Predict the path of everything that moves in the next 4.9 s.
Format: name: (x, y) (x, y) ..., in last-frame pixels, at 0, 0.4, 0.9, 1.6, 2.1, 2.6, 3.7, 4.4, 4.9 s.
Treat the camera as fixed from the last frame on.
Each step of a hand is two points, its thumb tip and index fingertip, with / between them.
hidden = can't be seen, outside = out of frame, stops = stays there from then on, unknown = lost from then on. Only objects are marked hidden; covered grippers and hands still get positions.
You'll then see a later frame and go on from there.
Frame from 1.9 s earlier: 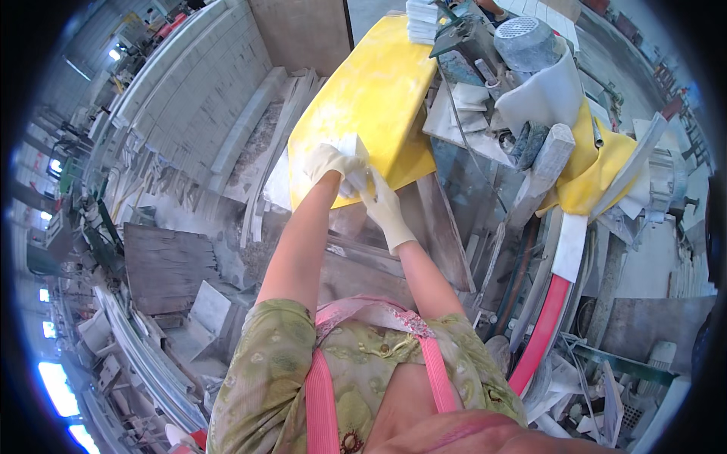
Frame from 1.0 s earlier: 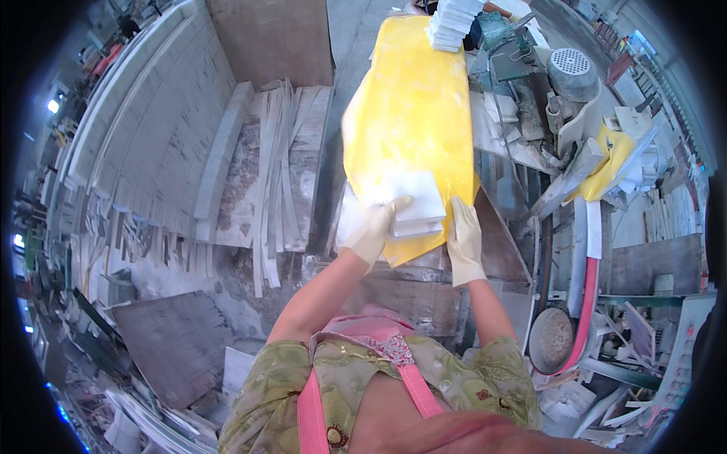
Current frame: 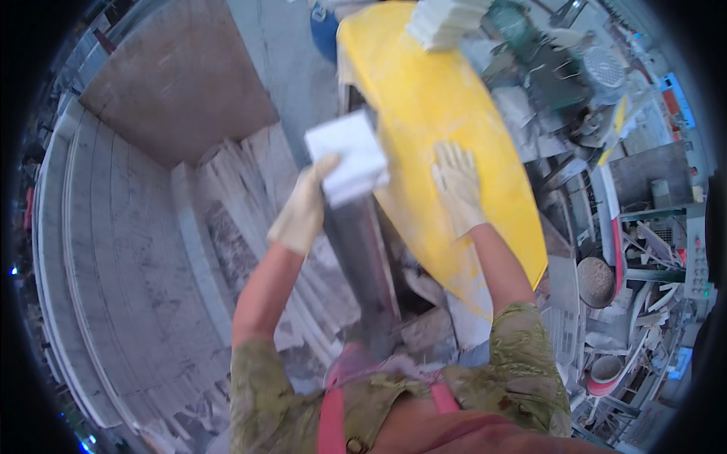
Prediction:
small stack of white square tiles: (348, 155) (389, 40) (386, 33) (401, 35) (401, 38) (396, 37) (385, 33) (374, 37) (375, 32)
left hand: (337, 156)/(350, 151) (379, 32)/(381, 35) (380, 28)/(374, 29) (411, 29)/(402, 5) (404, 53)/(405, 29) (408, 55)/(413, 29) (419, 60)/(427, 43) (415, 42)/(414, 41) (406, 45)/(408, 40)

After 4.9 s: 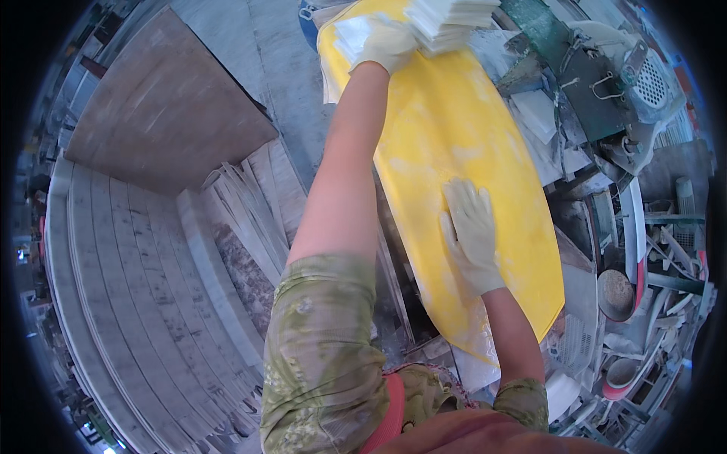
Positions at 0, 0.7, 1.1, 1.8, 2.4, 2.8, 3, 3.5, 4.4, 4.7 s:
small stack of white square tiles: (361, 37) (379, 38) (411, 45) stops
left hand: (401, 48)/(404, 41) (384, 59)/(377, 28) outside outside unknown

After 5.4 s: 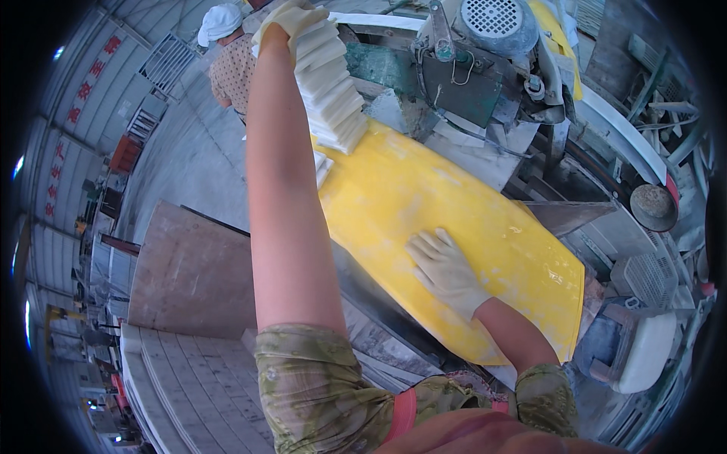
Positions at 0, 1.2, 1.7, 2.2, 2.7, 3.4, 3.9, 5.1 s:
left hand: (325, 15)/(317, 7) (314, 22)/(311, 11) (322, 21)/(313, 7) (280, 21)/(250, 9) (267, 21)/(276, 28) (272, 33)/(259, 31) (461, 245)/(467, 227) (583, 347)/(576, 333)
right hand: (419, 269)/(413, 247) (419, 268)/(413, 246) (420, 268)/(415, 246) (421, 266)/(414, 244) (420, 265)/(415, 243) (420, 267)/(414, 245) (425, 259)/(419, 236) (659, 272)/(651, 268)

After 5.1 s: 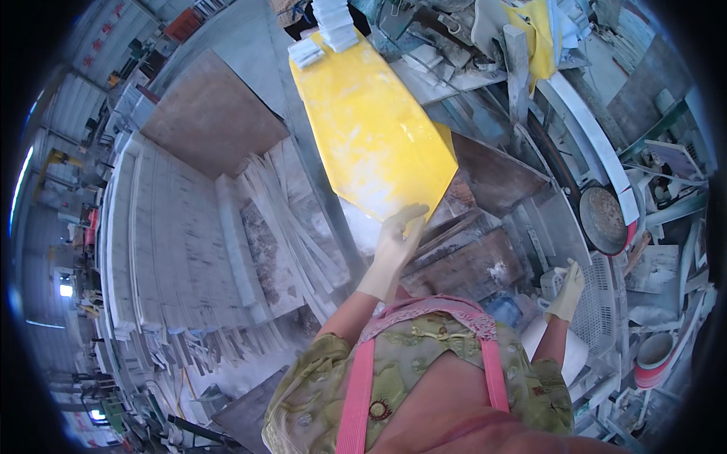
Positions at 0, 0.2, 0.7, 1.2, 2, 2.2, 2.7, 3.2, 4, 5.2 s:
white square tile: hidden hidden hidden hidden hidden hidden (617, 192) (629, 172) (379, 178) (370, 186)
left hand: (423, 221)/(424, 209) (434, 211)/(437, 202) (479, 184)/(477, 179) (541, 166)/(540, 162) (546, 163)/(547, 164) (544, 173)/(545, 174) (526, 175)/(523, 175) (510, 176)/(508, 174) (389, 161)/(375, 178) (376, 180)/(357, 184)
right hand: (574, 261)/(568, 256) (586, 255)/(579, 253) (615, 199)/(617, 191) (608, 187)/(612, 167) (614, 232)/(634, 210) (615, 216)/(634, 194) (614, 207)/(623, 176) (625, 166)/(629, 161) (406, 193)/(396, 184) (609, 180)/(609, 155)

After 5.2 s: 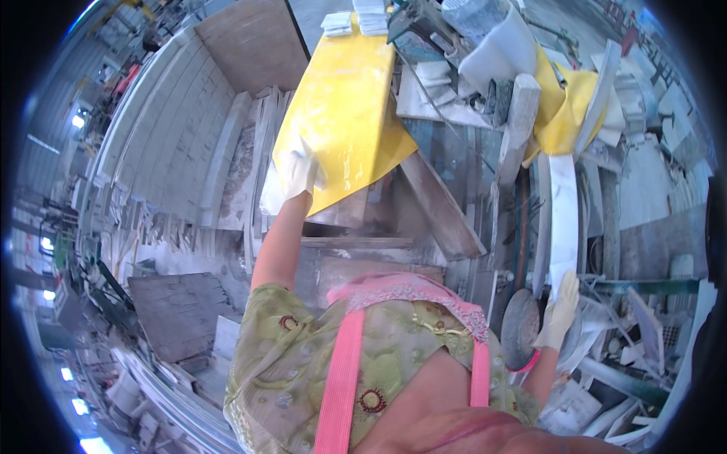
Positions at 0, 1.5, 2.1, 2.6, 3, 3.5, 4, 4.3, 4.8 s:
white square tile: (562, 281) (316, 150) (309, 164) (304, 163) (303, 164) (310, 157) hidden hidden hidden
white square tile: hidden hidden (564, 252) (564, 226) (562, 218) (568, 201) (330, 153) (312, 148) (312, 162)
white square tile: hidden hidden hidden hidden hidden hidden hidden (561, 191) (565, 167)
left hand: (308, 160)/(297, 155) (337, 152)/(323, 154) (310, 148)/(301, 146) (305, 155)/(294, 149) (307, 160)/(292, 154) (323, 157)/(302, 153) (324, 147)/(319, 143) (327, 153)/(311, 147) (314, 157)/(292, 151)
right hand: (556, 297)/(572, 273) (318, 185)/(325, 169) (561, 263)/(574, 247) (556, 250)/(570, 231) (552, 236)/(566, 205) (558, 192)/(565, 191) (317, 144)/(328, 138) (332, 169)/(337, 152) (551, 165)/(565, 167)

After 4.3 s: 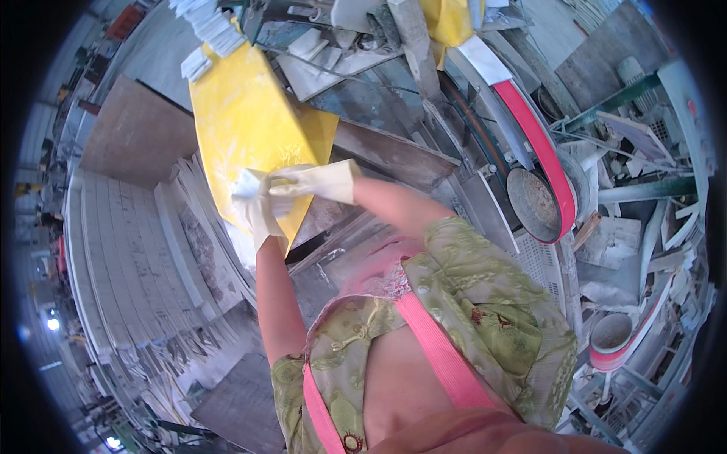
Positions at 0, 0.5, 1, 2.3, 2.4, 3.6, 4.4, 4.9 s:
white square tile: (250, 193) (261, 208) (259, 213) (263, 192) (263, 192) (257, 188) (257, 187) (262, 172)
white square tile: (251, 184) (258, 196) (256, 201) hidden hidden hidden hidden hidden
white square tile: (491, 68) (476, 48) (475, 48) (246, 192) (246, 191) (237, 207) (233, 213) (232, 210)
white square tile: hidden hidden hidden (522, 117) (522, 117) (506, 95) (505, 66) (293, 154)
left hand: (266, 178)/(249, 184) (258, 190)/(235, 200) (254, 199)/(231, 204) (269, 180)/(248, 191) (268, 181)/(248, 192) (266, 173)/(251, 190) (279, 183)/(258, 191) (275, 162)/(248, 181)
right hand: (282, 188)/(275, 171) (462, 55)/(475, 49) (456, 60)/(475, 50) (528, 147)/(522, 112) (526, 149)/(521, 112) (523, 112)/(512, 90) (497, 79)/(503, 74) (288, 154)/(289, 140)

